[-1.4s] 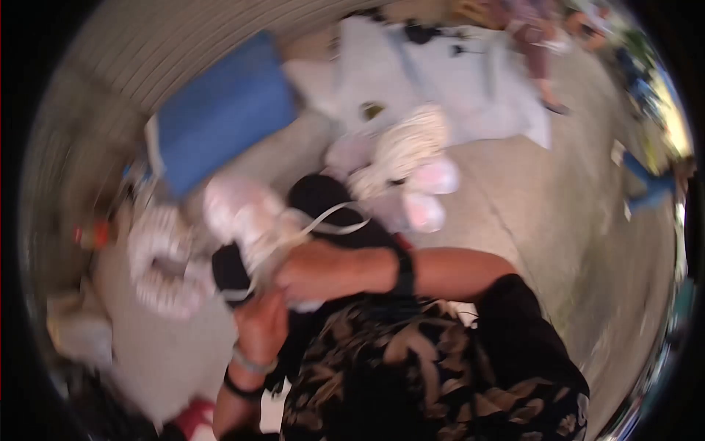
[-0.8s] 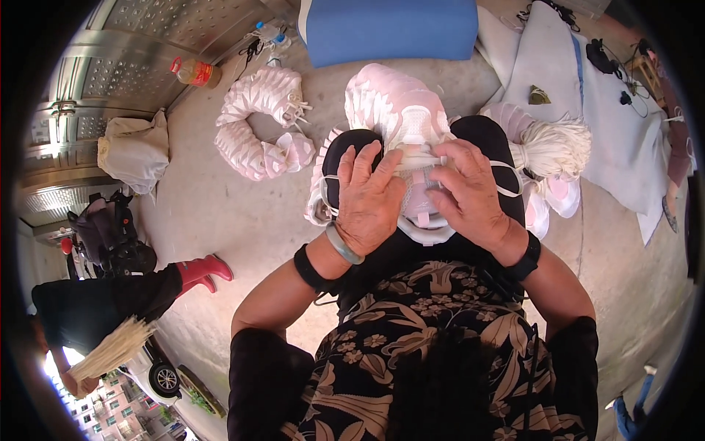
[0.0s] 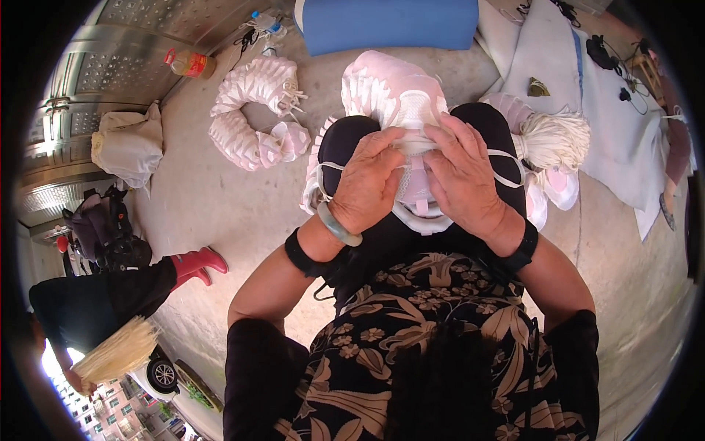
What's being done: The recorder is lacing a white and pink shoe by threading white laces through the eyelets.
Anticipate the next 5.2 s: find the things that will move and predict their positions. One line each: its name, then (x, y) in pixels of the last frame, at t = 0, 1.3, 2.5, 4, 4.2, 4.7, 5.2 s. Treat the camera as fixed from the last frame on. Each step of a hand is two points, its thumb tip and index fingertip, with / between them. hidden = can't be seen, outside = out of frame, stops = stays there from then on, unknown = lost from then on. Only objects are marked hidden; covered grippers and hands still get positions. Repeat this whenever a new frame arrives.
white shoelace: (415, 146) (417, 161) (429, 143) (402, 160) (414, 158) (416, 155) (420, 160)
left hand: (396, 172)/(404, 161) (362, 169)/(364, 164) (419, 161)/(423, 154) (278, 205)/(271, 197) (349, 169)/(346, 156) (381, 167)/(376, 162) (385, 172)/(380, 174)
right hand: (435, 176)/(434, 161) (493, 184)/(485, 168) (431, 193)/(438, 146) (445, 178)/(453, 139) (458, 148)/(456, 156) (455, 142)/(449, 150) (443, 153)/(449, 164)

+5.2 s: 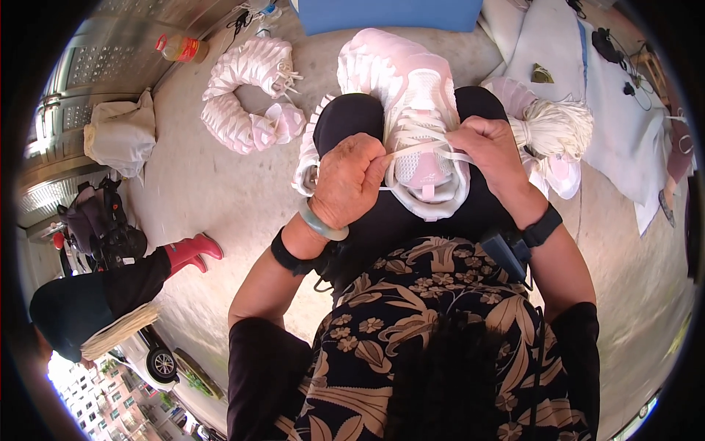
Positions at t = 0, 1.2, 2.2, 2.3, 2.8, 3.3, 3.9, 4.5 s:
white and pink shoe upper: (425, 141) (437, 153) (432, 143) (426, 143) (419, 133) (427, 136) (434, 144) (429, 145)
white shoelace: (422, 142) (436, 161) (450, 140) (446, 142) (459, 141) (451, 141) (434, 126) (433, 123)
left hand: (385, 155)/(379, 156) (372, 175)/(374, 160) (390, 159)/(390, 148) (394, 162)/(394, 149) (462, 176)/(464, 166) (478, 197)/(482, 193) (423, 132)/(427, 123) (420, 123)/(419, 117)
right hand: (447, 136)/(453, 147) (522, 155)/(474, 142) (648, 90)/(637, 77) (613, 94)/(601, 84) (502, 130)/(494, 128) (491, 140)/(484, 137) (452, 147)/(446, 140) (441, 143)/(436, 140)

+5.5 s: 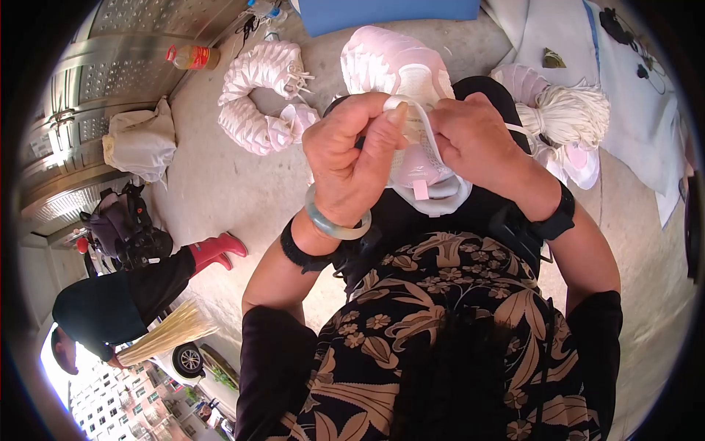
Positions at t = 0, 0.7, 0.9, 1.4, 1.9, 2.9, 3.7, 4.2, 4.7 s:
white and pink shoe upper: (422, 139) (426, 133) (420, 138) (425, 138) (429, 137) (429, 137) (429, 137) (433, 136) (436, 137)
white shoelace: (419, 112) (451, 134) (443, 130) (437, 131) (427, 141) (426, 141) (430, 137) stops
left hand: (396, 114)/(396, 110) (416, 148)/(421, 129) (396, 160)/(399, 144) (409, 146)/(407, 142) (247, 180)/(244, 176) (312, 168)/(318, 163) (240, 176)/(243, 171) (386, 138)/(385, 161) (330, 124)/(321, 144)
right hand: (439, 137)/(434, 136) (444, 147)/(435, 138) (445, 148)/(437, 143) (438, 145)/(433, 136) (495, 162)/(489, 119) (506, 163)/(509, 159) (614, 178)/(611, 174) (485, 153)/(479, 158) (482, 143)/(476, 137)

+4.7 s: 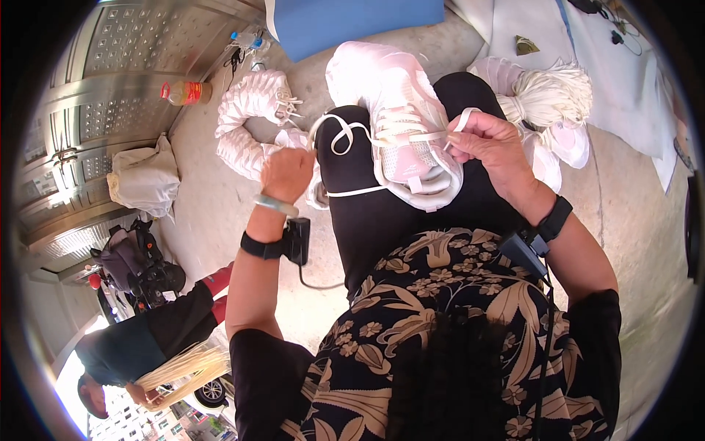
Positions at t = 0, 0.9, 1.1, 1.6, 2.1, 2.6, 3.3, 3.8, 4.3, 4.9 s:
white and pink shoe upper: (410, 137) (409, 137) (412, 136) (399, 135) (403, 127) (401, 123) (400, 123) (401, 127) (407, 129) (404, 142)
white shoelace: (405, 135) (405, 133) (403, 132) (387, 136) (377, 131) (375, 128) (374, 126) (375, 124) (373, 133) (399, 140)
left hand: (315, 141)/(309, 161) (344, 151)/(350, 151) (356, 141)/(359, 139) (364, 135)/(368, 137) (373, 135)/(369, 133) (373, 136)/(370, 132) (374, 143)/(372, 136) (380, 139)/(378, 135) (360, 132)/(372, 134) (334, 142)/(345, 141)
right hand: (454, 135)/(447, 131) (438, 140)/(439, 137) (444, 142)/(448, 136) (421, 159)/(428, 159) (402, 160)/(402, 160) (400, 156)/(397, 149) (400, 153)/(397, 147) (393, 147)/(387, 151) (400, 153)/(398, 146) (559, 210)/(559, 212)

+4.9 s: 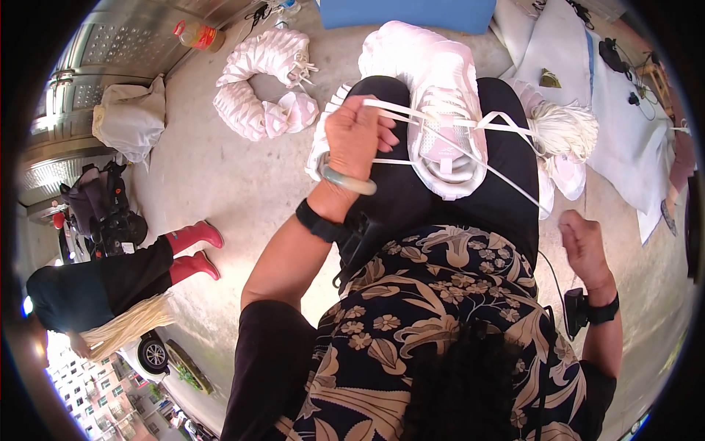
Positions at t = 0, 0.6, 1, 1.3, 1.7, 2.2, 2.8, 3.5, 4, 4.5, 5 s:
white and pink shoe upper: (446, 123) (461, 124) (462, 123) (466, 124) (448, 123) stops
white shoelace: (441, 121) (471, 125) (472, 123) (476, 124) (441, 132) (440, 134) (442, 131) (445, 131) (446, 131) (447, 130) (452, 132)
left hand: (373, 104)/(383, 106) (457, 147)/(461, 138) (458, 141)/(462, 128) (459, 136)/(461, 135) (302, 163)/(304, 166) (336, 157)/(336, 142) (381, 112)/(385, 103) (395, 101)/(399, 99) (396, 137)/(400, 115) (408, 140)/(398, 114) (417, 149)/(423, 130)
right hand: (566, 226)/(566, 227) (483, 159)/(493, 130) (477, 150)/(479, 127) (481, 150)/(480, 122) (479, 157)/(488, 118) (485, 137)/(493, 118) (495, 110)/(482, 112) (520, 189)/(519, 189) (586, 195)/(579, 179) (603, 185)/(604, 175) (603, 178)/(603, 163)

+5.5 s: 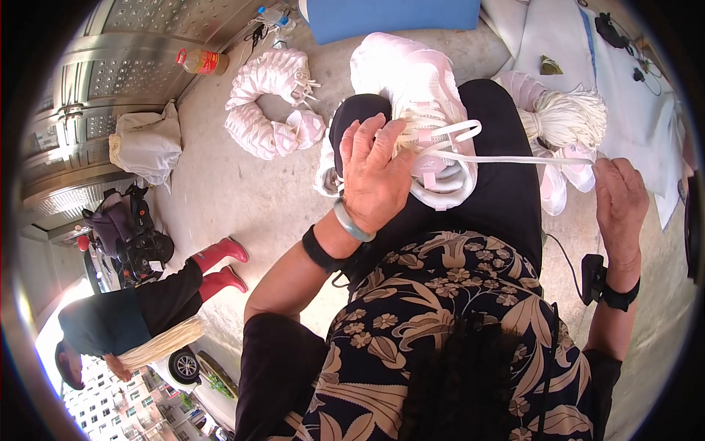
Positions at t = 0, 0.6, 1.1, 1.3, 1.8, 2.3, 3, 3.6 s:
white shoelace: (436, 144) (432, 146) (414, 139) (419, 131) (434, 137) (425, 136) stops
left hand: (398, 163)/(408, 149) (425, 240)/(426, 239) (413, 256)/(418, 253) (374, 200)/(376, 204) (364, 161)/(369, 149) (436, 171)/(448, 159) (452, 166)/(454, 169) (448, 176)/(459, 161)
right hand: (600, 173)/(600, 160) (491, 159)/(497, 145) (439, 147)/(435, 134) (457, 105)/(454, 99) (528, 141)/(524, 130) (487, 127)/(481, 107) (554, 205)/(552, 191) (570, 195)/(572, 183)

